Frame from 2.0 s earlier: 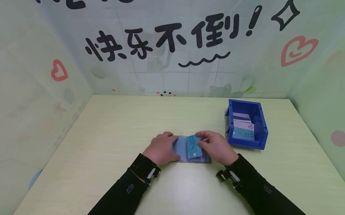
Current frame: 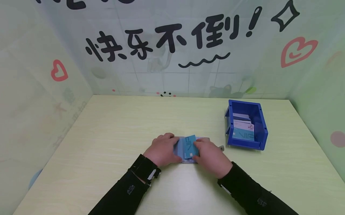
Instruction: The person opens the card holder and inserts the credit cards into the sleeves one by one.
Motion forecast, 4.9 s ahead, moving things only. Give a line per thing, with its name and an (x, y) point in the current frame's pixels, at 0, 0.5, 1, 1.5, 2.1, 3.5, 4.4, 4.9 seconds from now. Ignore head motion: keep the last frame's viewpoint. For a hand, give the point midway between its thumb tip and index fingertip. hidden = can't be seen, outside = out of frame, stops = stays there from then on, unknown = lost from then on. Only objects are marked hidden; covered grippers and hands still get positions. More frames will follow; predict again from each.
teal credit card: (190, 147) (189, 148) (187, 148) (185, 148) (182, 148) stops
right hand: (190, 149) (190, 151) (189, 153) (186, 155) (183, 157) (181, 159) (222, 122) (234, 124)

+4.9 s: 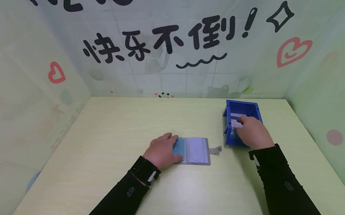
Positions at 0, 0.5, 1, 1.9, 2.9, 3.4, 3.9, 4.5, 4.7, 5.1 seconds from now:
right hand: (232, 124) (229, 130) (230, 130) stops

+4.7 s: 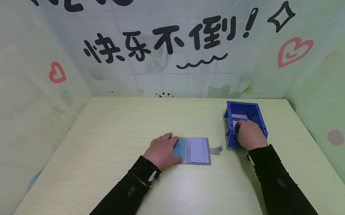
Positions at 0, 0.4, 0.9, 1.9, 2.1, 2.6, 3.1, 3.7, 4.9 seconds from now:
teal credit card: hidden hidden hidden hidden hidden (235, 128) (238, 118) (228, 122) (188, 140)
right hand: (233, 130) (232, 129) (230, 129) (230, 127) (231, 126) (233, 123) (240, 113) (231, 111) (197, 131)

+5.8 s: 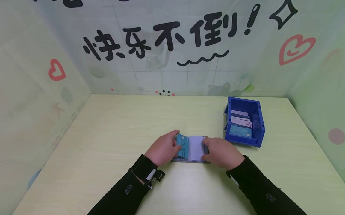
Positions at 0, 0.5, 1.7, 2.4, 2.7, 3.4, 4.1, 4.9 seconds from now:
teal credit card: (182, 146) (183, 147) (189, 147) (192, 147) (194, 147) (196, 147) stops
left hand: (178, 137) (179, 138) (183, 140) (185, 142) stops
right hand: (197, 150) (198, 150) (197, 150) (197, 147) (197, 147) (198, 147) (197, 142) (199, 139)

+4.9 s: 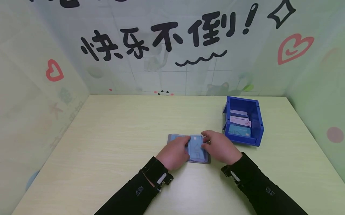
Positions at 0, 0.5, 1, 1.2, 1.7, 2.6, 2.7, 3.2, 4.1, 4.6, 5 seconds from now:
teal credit card: (196, 147) (196, 147) (197, 147) (198, 147) (198, 147) (191, 145) (190, 145) (189, 145) (184, 146) stops
left hand: (186, 144) (186, 143) (178, 140) (177, 142) (178, 144) (178, 143) (178, 143) (178, 143) (173, 141) (178, 142) (177, 145)
right hand: (198, 139) (197, 138) (196, 139) (197, 142) (194, 140) (181, 144) (181, 146) (180, 149) (180, 156) (181, 158) (213, 133)

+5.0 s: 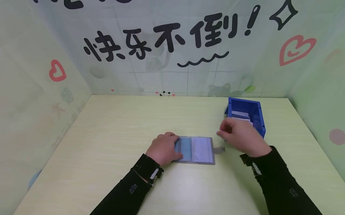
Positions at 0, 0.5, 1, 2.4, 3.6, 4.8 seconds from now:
teal credit card: hidden hidden hidden (234, 127) (214, 133) (195, 148)
right hand: (214, 134) (232, 129) (231, 127) (232, 123) (213, 124) (194, 140)

